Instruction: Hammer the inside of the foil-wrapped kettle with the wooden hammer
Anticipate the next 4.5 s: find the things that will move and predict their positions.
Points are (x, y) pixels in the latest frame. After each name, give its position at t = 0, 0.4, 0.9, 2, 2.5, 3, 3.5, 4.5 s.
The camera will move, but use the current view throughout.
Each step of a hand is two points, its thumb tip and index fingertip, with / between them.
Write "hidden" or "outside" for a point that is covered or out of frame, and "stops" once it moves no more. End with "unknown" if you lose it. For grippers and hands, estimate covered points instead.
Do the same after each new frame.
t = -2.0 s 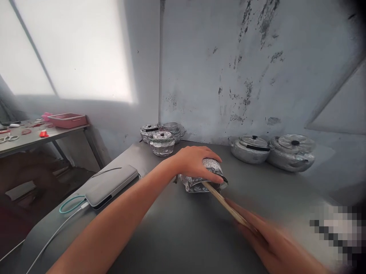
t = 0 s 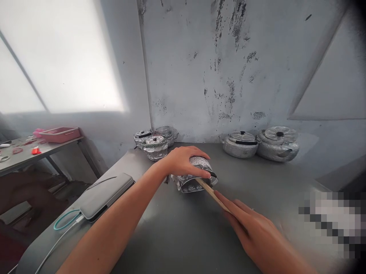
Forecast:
left hand: (211, 176)/(212, 161) (211, 175)/(211, 160) (211, 176)/(211, 161) (212, 171)/(211, 157) (207, 166)/(205, 154) (209, 166)/(205, 154) (208, 163)/(204, 154) (208, 167)/(206, 155)
right hand: (229, 212)/(211, 193) (228, 214)/(210, 195) (228, 211)/(211, 193) (233, 213)/(214, 191) (233, 208)/(212, 188) (238, 215)/(215, 192) (236, 217)/(213, 192) (222, 213)/(205, 192)

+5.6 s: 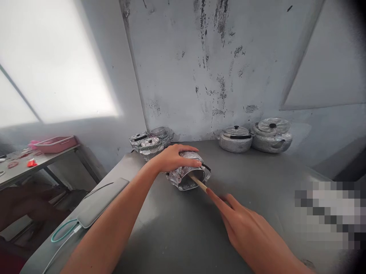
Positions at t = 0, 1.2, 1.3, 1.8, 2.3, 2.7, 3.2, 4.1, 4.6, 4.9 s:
wooden-handled hammer: (205, 190) (206, 190) (206, 190) (206, 192) (207, 195) (204, 198) (212, 193) (210, 193) stops
left hand: (202, 164)/(200, 152) (204, 167)/(201, 153) (204, 167)/(201, 154) (203, 173)/(203, 156) (200, 177)/(205, 159) (200, 179)/(205, 160) (201, 176)/(205, 159) (203, 167)/(202, 154) stops

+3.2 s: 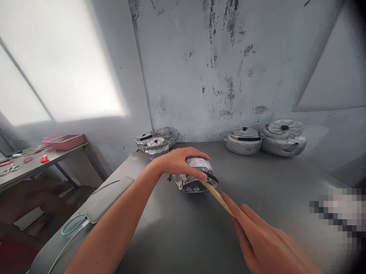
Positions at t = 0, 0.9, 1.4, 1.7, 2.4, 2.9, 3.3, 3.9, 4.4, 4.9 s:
foil-wrapped kettle: (194, 177) (193, 175) (193, 175) (192, 175) (177, 164) (191, 177) (197, 190) (201, 191) (200, 183) (201, 183)
wooden-handled hammer: (217, 196) (215, 196) (213, 197) (213, 197) (231, 175) (230, 169) (233, 176) (232, 174) (239, 167) (239, 169)
left hand: (207, 178)/(211, 161) (209, 169)/(207, 156) (209, 170)/(208, 156) (209, 170)/(208, 156) (179, 151)/(183, 146) (187, 152)/(189, 158) (200, 157)/(197, 158) (209, 211)/(200, 195) (213, 187)/(209, 184) (211, 182)/(213, 179)
right hand: (232, 228)/(226, 212) (254, 233)/(224, 198) (235, 219)/(218, 195) (232, 218)/(215, 196) (242, 189)/(244, 189) (218, 162)/(213, 168) (219, 172)/(214, 180) (219, 173)/(213, 176) (225, 168)/(216, 163) (224, 169)/(216, 165)

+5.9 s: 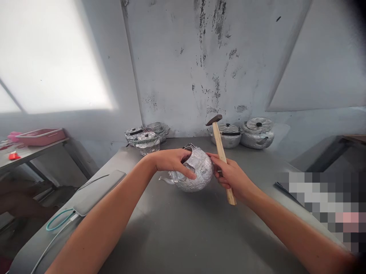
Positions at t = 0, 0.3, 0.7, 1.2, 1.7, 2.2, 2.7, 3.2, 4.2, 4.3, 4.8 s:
foil-wrapped kettle: (192, 170) (191, 169) (191, 168) (185, 166) (174, 161) (178, 161) (187, 172) stops
wooden-handled hammer: (222, 158) (223, 159) (223, 159) (213, 152) (211, 147) (203, 174) (210, 194) (205, 196) (200, 194) stops
left hand: (198, 180)/(196, 171) (194, 148)/(185, 157) (182, 163)/(186, 159) (174, 160)/(178, 157) (166, 152)/(166, 147) (182, 155)/(175, 144) (202, 176)/(203, 157) (202, 178)/(205, 159) (200, 174)/(205, 157) stops
right hand: (210, 157)/(204, 156) (210, 157)/(204, 157) (210, 158)/(205, 157) (199, 169)/(203, 162) (212, 160)/(211, 163) (216, 187)/(207, 178) (216, 208)/(203, 187) (215, 207)/(202, 185) (213, 208)/(200, 186) (213, 206)/(200, 185) (212, 207)/(199, 189)

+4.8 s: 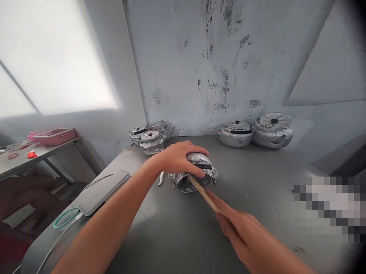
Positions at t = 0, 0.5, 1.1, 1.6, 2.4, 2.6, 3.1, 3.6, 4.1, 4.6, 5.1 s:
left hand: (206, 175)/(210, 157) (206, 176)/(211, 158) (207, 181)/(214, 161) (207, 183)/(215, 163) (206, 179)/(212, 160) (205, 178)/(212, 160) stops
right hand: (220, 214)/(205, 193) (221, 214)/(206, 191) (224, 219)/(210, 198) (224, 219)/(210, 199) (219, 215)/(205, 194) (219, 214)/(205, 189) (218, 212)/(205, 188) (219, 212)/(205, 189) (224, 217)/(209, 192) (219, 215)/(206, 194) (218, 208)/(205, 186)

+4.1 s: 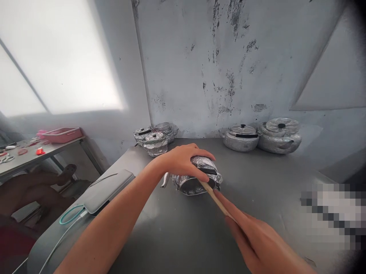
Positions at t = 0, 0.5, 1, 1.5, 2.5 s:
right hand: (228, 222)/(212, 196) (223, 221)/(209, 199) (222, 213)/(208, 190) (222, 213)/(208, 191) (222, 220)/(205, 194)

